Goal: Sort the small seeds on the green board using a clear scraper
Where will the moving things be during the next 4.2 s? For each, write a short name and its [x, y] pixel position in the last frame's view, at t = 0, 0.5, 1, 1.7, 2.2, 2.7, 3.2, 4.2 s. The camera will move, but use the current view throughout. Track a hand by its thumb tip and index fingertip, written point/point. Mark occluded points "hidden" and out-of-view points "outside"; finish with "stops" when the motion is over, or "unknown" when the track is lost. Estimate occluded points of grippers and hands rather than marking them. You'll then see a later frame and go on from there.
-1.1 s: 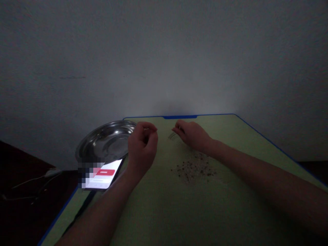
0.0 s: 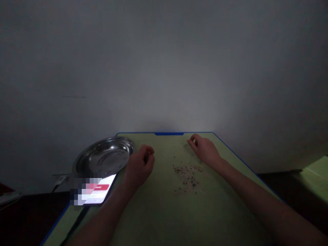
small fork-like scraper: [188, 142] [170, 149] [165, 163] [178, 159] [173, 155] [168, 152] [178, 157] [216, 158]
left hand: [151, 155]/[153, 156] [152, 159]/[154, 160] [151, 159]/[153, 160] [153, 161]/[154, 161] [154, 163]/[155, 163] [151, 163]/[154, 163] [153, 163]/[155, 163] [155, 156]/[156, 159]
right hand: [189, 147]/[190, 142] [171, 148]/[170, 143] [165, 160]/[164, 154] [179, 158]/[179, 154] [187, 166]/[186, 160] [168, 151]/[167, 145] [179, 155]/[178, 149] [214, 159]/[214, 155]

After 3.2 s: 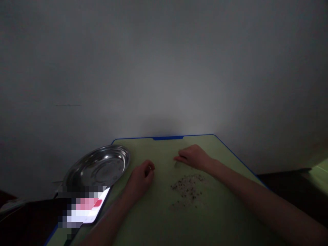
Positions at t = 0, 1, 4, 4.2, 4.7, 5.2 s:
small fork-like scraper: [178, 163] [218, 162] [204, 159] [202, 161] [204, 164] [213, 200]
left hand: [150, 172]/[153, 171] [152, 165]/[154, 167] [145, 173]/[141, 176] [161, 164]/[156, 168] [158, 165]/[156, 167] [158, 166]/[156, 173]
right hand: [179, 161]/[177, 154] [216, 164]/[216, 159] [203, 161]/[202, 155] [202, 164]/[201, 156] [204, 166]/[203, 160] [218, 204]/[208, 196]

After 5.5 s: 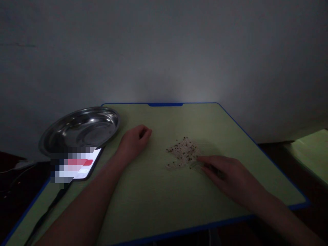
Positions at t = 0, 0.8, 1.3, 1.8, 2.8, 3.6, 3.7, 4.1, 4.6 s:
small fork-like scraper: [202, 164] [187, 181] [186, 212] [187, 218] [205, 155] [202, 162] [198, 158] [205, 169] [204, 175]
right hand: [205, 168]/[195, 162] [189, 182]/[180, 175] [188, 213]/[177, 209] [192, 220]/[178, 217] [207, 155]/[201, 154] [207, 162]/[199, 160] [203, 162]/[195, 159] [210, 171]/[201, 169] [210, 177]/[201, 174]

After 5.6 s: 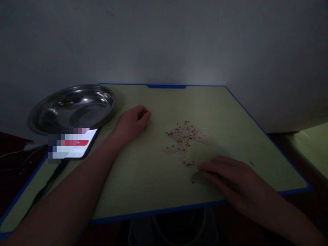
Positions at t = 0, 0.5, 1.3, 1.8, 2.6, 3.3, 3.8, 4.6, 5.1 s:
small fork-like scraper: [202, 175] [197, 197] [202, 160] [202, 170] [199, 176] [192, 191] [197, 167] [191, 179] [183, 193]
right hand: [208, 176]/[197, 172] [205, 196]/[191, 191] [209, 162]/[199, 160] [208, 170]/[197, 167] [206, 179]/[194, 175] [199, 191]/[186, 186] [205, 169]/[195, 164] [200, 179]/[188, 174] [192, 191]/[179, 189]

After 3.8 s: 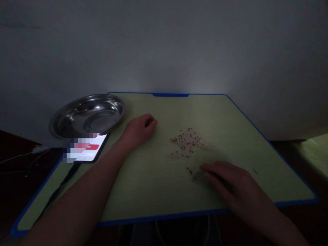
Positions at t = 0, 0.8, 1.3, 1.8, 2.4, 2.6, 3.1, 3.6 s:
small fork-like scraper: [201, 174] [195, 185] [188, 199] [194, 180] [196, 172] [195, 174] [197, 180] [187, 197]
right hand: [208, 175]/[199, 171] [204, 185]/[192, 180] [196, 197]/[183, 194] [203, 183]/[191, 177] [204, 172]/[193, 168] [203, 176]/[191, 172] [205, 183]/[193, 178] [196, 197]/[183, 195]

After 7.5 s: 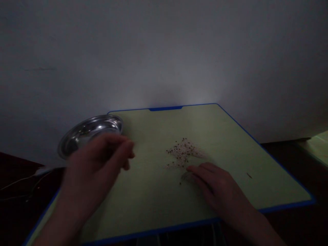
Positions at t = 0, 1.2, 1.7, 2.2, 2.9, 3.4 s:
small fork-like scraper: [188, 174] [187, 176] [182, 182] [186, 186] [193, 169] [190, 163]
right hand: [196, 176]/[185, 171] [193, 176]/[185, 172] [189, 181]/[180, 177] [192, 186]/[184, 181] [198, 172]/[191, 169] [193, 166]/[187, 163]

